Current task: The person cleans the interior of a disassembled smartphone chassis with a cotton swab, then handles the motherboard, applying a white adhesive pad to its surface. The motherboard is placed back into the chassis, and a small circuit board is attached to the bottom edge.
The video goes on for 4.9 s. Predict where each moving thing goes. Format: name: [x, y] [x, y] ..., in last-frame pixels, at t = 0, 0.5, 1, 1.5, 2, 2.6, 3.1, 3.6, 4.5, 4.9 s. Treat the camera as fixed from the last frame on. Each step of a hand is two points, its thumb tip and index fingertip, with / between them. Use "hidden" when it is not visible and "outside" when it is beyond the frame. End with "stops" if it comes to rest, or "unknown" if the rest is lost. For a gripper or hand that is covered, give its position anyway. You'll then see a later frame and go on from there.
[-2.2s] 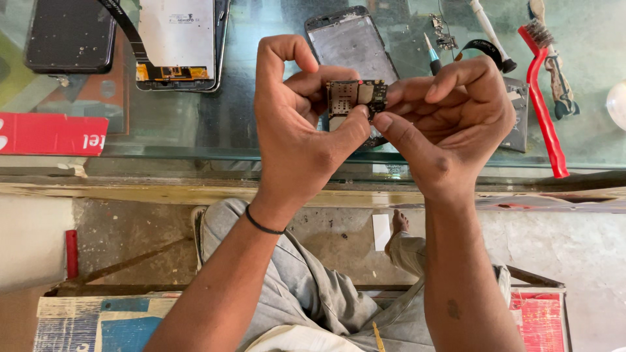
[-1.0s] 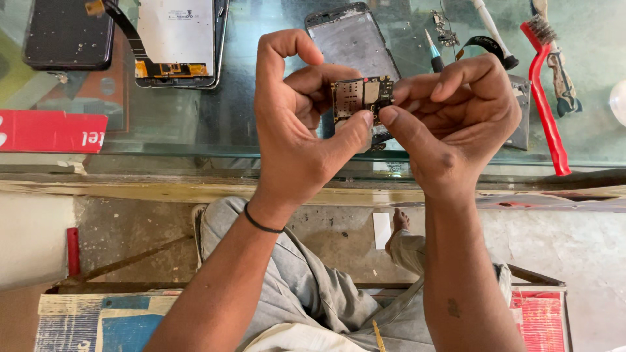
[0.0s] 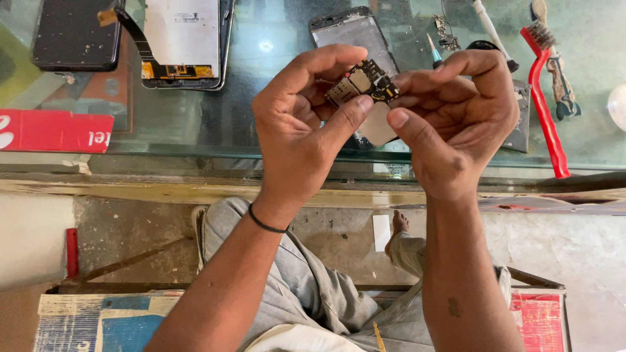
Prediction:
smartphone motherboard: [366, 96] [373, 100] [380, 99] [381, 101] [381, 99] [381, 99] [381, 99] [382, 93] [379, 93] [377, 76]
tiny black camera module: hidden [375, 78] [363, 71] [349, 63] [332, 54] hidden hidden hidden hidden [321, 100]
left hand: [366, 103]/[350, 61] [370, 97]/[348, 70] [370, 92]/[374, 67] [371, 86]/[377, 76] [322, 74]/[324, 60] [348, 97]/[329, 72] [342, 91]/[345, 82] [357, 129]/[363, 132] [352, 156]/[352, 155] [313, 102]/[311, 90]
right hand: [398, 103]/[444, 73] [388, 96]/[403, 85] [393, 95]/[402, 83] [393, 95]/[403, 86] [397, 96]/[411, 84] [398, 98]/[420, 86] [401, 97]/[426, 84] [401, 91]/[424, 108] [398, 99]/[425, 123] [398, 81]/[432, 59]

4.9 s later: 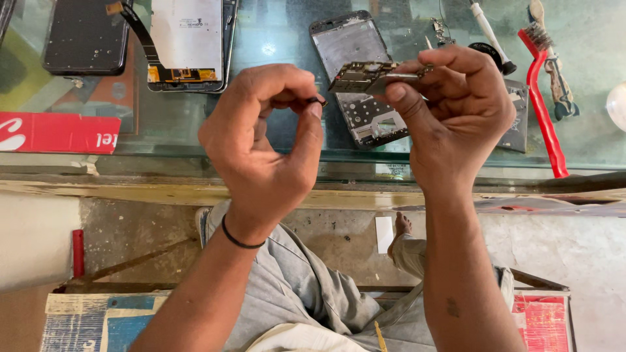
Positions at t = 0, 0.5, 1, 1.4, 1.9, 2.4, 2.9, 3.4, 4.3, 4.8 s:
tiny black camera module: [318, 101] [322, 73] hidden hidden hidden hidden hidden [362, 58] [363, 59] [364, 65]
left hand: [310, 103]/[307, 91] [316, 75]/[306, 55] [336, 82]/[341, 69] [354, 73]/[364, 55] [354, 69]/[366, 55] [355, 69]/[364, 57] [355, 74]/[351, 65] [354, 68]/[347, 35] [354, 68]/[360, 49] [360, 60]/[365, 46]
right hand: [394, 82]/[428, 60] [396, 76]/[430, 57] [396, 77]/[429, 64] [396, 81]/[430, 68] [395, 80]/[431, 69] [395, 82]/[432, 68] [392, 85]/[429, 72] [396, 80]/[427, 71] [393, 76]/[421, 71] [395, 74]/[422, 71]

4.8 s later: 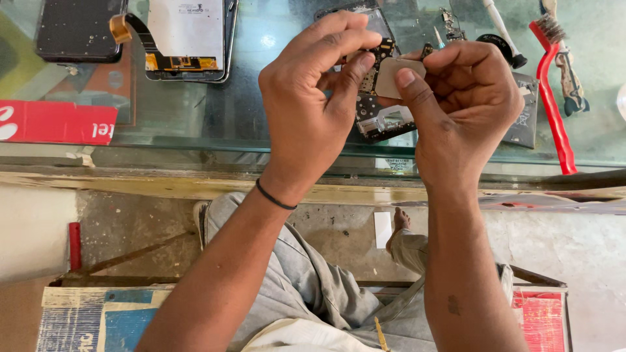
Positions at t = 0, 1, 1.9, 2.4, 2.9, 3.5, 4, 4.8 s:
smartphone motherboard: [381, 70] [390, 68] stops
tiny black camera module: [373, 55] [376, 69] [379, 72] [380, 72] [381, 73] [377, 74] [373, 76] [375, 64]
left hand: [369, 50]/[375, 34] [374, 76]/[381, 73] [375, 79]/[381, 76] [372, 69]/[378, 63] [373, 78]/[379, 76] [370, 75]/[374, 68] [371, 76]/[366, 63] [372, 62]/[376, 49]

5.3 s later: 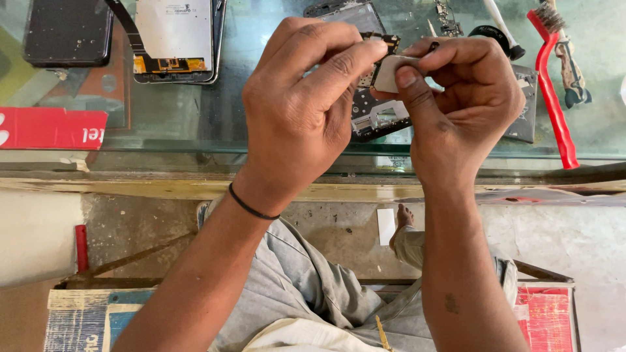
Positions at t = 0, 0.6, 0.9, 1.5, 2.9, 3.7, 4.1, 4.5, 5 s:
left hand: [351, 62]/[378, 43] [371, 53]/[378, 36] [368, 52]/[379, 30] [371, 53]/[383, 36] [359, 53]/[354, 40] [361, 56]/[345, 12] [356, 54]/[350, 20] [359, 45]/[366, 35] [360, 57]/[368, 40]
right hand: [402, 62]/[427, 62] [402, 64]/[427, 64] [403, 63]/[428, 64] [404, 64]/[430, 64] [396, 67]/[422, 60] [401, 59]/[429, 56] [397, 62]/[429, 53] [397, 61]/[429, 49] [401, 60]/[434, 50]

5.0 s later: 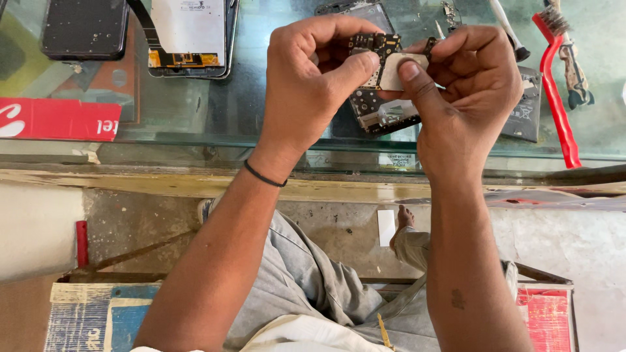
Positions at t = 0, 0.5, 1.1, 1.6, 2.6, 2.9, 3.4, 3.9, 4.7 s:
smartphone motherboard: [385, 64] [384, 64] [385, 64] [385, 64] [384, 65] [385, 65] [392, 57] [395, 57] [337, 9]
left hand: [370, 56]/[377, 40] [374, 47]/[376, 48] [373, 54]/[375, 44] [365, 46]/[374, 40] [374, 57]/[372, 59] [377, 58]/[372, 61] [372, 54]/[374, 51] [355, 51]/[371, 49] [300, 20]/[309, 13]
right hand: [410, 59]/[442, 50] [409, 59]/[441, 51] [412, 59]/[444, 51] [413, 60]/[445, 53] [409, 59]/[446, 54] [411, 60]/[447, 56] [416, 63]/[458, 51] [424, 62]/[464, 44] [377, 126]/[387, 92]

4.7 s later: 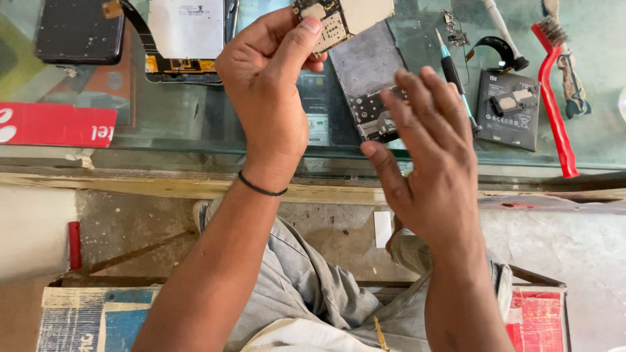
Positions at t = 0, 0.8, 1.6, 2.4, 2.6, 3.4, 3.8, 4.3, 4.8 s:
smartphone motherboard: [342, 14] [320, 4] [345, 41] [298, 5] [297, 3] [299, 3] outside outside outside
smartphone chassis frame: [370, 74] [378, 91] [378, 98] [400, 83] [395, 84] [395, 91] [404, 92] [355, 96] [368, 94]
tiny black camera module: hidden outside [334, 17] outside outside outside outside outside outside
left hand: [304, 24]/[313, 17] [284, 20]/[296, 19] [322, 39]/[318, 17] [274, 21]/outside [273, 24]/outside [274, 24]/outside [266, 19]/outside [259, 17]/outside [272, 16]/outside
right hand: [379, 132]/[390, 98] [377, 161]/[375, 136] [369, 167]/[381, 142] [443, 135]/[494, 106] [431, 143]/[481, 105] [428, 154]/[491, 112] [483, 107]/[504, 62] [409, 6]/outside [367, 165]/[365, 132]

